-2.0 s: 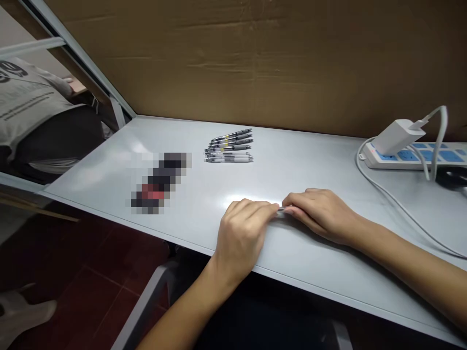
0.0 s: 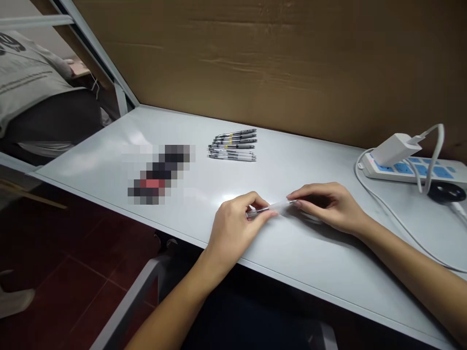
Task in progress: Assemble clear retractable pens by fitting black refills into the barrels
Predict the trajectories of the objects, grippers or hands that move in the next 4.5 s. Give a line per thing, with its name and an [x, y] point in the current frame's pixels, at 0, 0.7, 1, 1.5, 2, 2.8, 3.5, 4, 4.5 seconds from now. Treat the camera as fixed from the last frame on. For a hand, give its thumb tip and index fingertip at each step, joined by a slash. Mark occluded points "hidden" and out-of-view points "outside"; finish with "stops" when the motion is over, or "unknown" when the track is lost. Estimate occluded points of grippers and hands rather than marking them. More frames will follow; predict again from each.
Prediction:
clear retractable pen: [270, 207] [274, 194] [275, 199] [267, 199] [232, 121] [229, 135] [226, 151] [226, 151] hidden
clear retractable pen barrel with clicker: [232, 157] [232, 157] [232, 157] [232, 157] [232, 157] [232, 157] [232, 157] [227, 198] [267, 220]
left hand: [276, 212]/[269, 214] [259, 198]/[272, 191] [256, 200]/[272, 199] [243, 191]/[258, 188] [208, 208]/[222, 207] [209, 205]/[221, 205] [215, 202]/[220, 186] [212, 202]/[220, 195] [263, 240]/[251, 232]
right hand: [295, 203]/[286, 203] [302, 188]/[303, 194] [303, 188]/[304, 192] [292, 199]/[281, 198] [253, 124]/[247, 126] [234, 131]/[232, 134] [234, 151]/[230, 154] [241, 198]/[242, 200] [275, 246]/[282, 248]

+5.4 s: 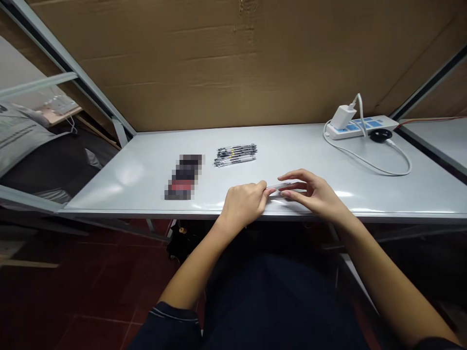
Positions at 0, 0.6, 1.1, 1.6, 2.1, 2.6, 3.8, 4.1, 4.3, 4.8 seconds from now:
clear retractable pen barrel with clicker: [269, 189] [269, 193] [265, 189] hidden hidden hidden hidden hidden hidden [215, 184]
black pen refill: hidden hidden [275, 187] [280, 173] [269, 177] [265, 172] [254, 175] stops
clear pen tip section: hidden hidden [290, 186] [301, 176] [309, 177] [296, 173] [311, 163] [319, 166] [324, 168] [328, 168]
left hand: [270, 190]/[261, 194] [271, 192]/[262, 196] [261, 189]/[264, 190] [248, 180]/[248, 179] [257, 184]/[258, 176] [248, 181]/[247, 175] [249, 183]/[247, 163] [249, 182]/[230, 156] [251, 182]/[227, 155] [257, 193]/[255, 174]
right hand: [285, 191]/[282, 185] [283, 187]/[283, 192] [286, 187]/[285, 188] [295, 177]/[296, 169] [309, 176]/[308, 177] [296, 170]/[298, 177] [303, 163]/[298, 157] [323, 171]/[315, 164] [320, 172]/[318, 158] [293, 184]/[280, 176]

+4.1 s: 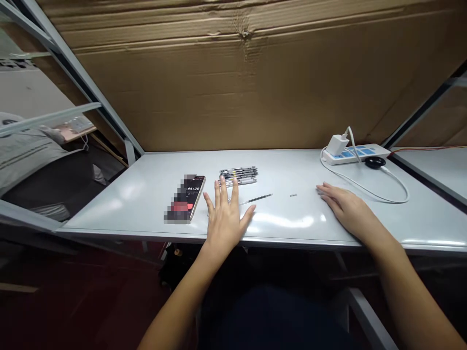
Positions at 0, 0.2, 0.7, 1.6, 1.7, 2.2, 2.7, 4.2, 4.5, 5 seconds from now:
black pen refill: [256, 198] [256, 198] [256, 198] [266, 202] [274, 204] [257, 209] [273, 202] [283, 205] [284, 209] [272, 204]
small pen spring: [293, 195] [293, 195] [293, 198] [291, 204] [293, 205] hidden hidden [295, 206] hidden hidden
left hand: [252, 205]/[235, 179] [255, 205]/[232, 178] [260, 217]/[259, 198] [250, 212]/[265, 208] [256, 211]/[271, 208] [237, 214]/[250, 218] [248, 214]/[266, 213] [265, 213]/[279, 209] [270, 214]/[295, 206] [266, 208]/[285, 203]
right hand: [325, 196]/[317, 188] [322, 197]/[319, 183] [296, 208]/[283, 200] [302, 208]/[288, 209] [305, 209]/[290, 208] [313, 206]/[303, 209] [303, 207]/[295, 213] [297, 210]/[294, 210] [296, 212]/[298, 211] [327, 202]/[315, 188]

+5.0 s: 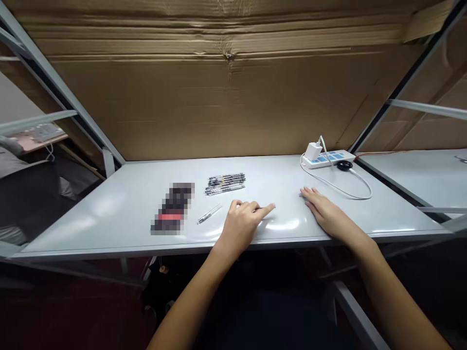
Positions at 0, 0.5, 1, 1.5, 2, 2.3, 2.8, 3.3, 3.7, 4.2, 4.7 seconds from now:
clear retractable pen barrel with clicker: [209, 215] [209, 215] [209, 215] [209, 215] [209, 215] [209, 215] [209, 215] [211, 216] [212, 216] [243, 211] [256, 221]
black pen refill: [260, 208] [265, 207] [270, 211] [271, 209] [272, 212] [278, 215] [277, 215] [275, 216] [274, 217] [273, 219] [277, 217]
clear pen tip section: [301, 198] [292, 201] [291, 207] [289, 207] [288, 209] [284, 214] [286, 216] [288, 218] [287, 219] [286, 220] [291, 217]
left hand: [255, 213]/[272, 206] [257, 213]/[274, 204] [261, 213]/[281, 207] [262, 216]/[279, 207] [261, 217]/[280, 208] [263, 219]/[275, 212] [283, 230]/[284, 200] [238, 202]/[240, 195] [245, 206]/[245, 197] [242, 216]/[251, 215] [259, 218]/[260, 223]
right hand: [309, 203]/[297, 191] [292, 204]/[290, 201] [288, 210]/[290, 207] [286, 211]/[284, 207] [285, 213]/[284, 210] [281, 219]/[281, 215] [276, 223]/[270, 223] [278, 218]/[274, 220] stops

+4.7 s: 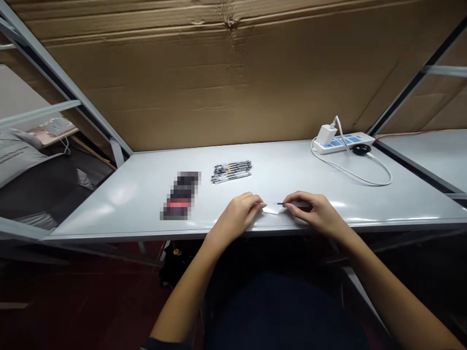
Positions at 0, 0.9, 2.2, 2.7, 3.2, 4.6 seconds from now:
clear retractable pen barrel with clicker: [263, 208] [269, 209] [273, 208] [274, 204] [273, 203] [268, 202]
clear pen tip section: [300, 204] [287, 207] [282, 208] [286, 204] stops
left hand: [266, 205]/[267, 210] [266, 210]/[275, 195] [266, 211]/[275, 209] [264, 208]/[272, 205] [262, 208]/[271, 206] [263, 205]/[265, 203]

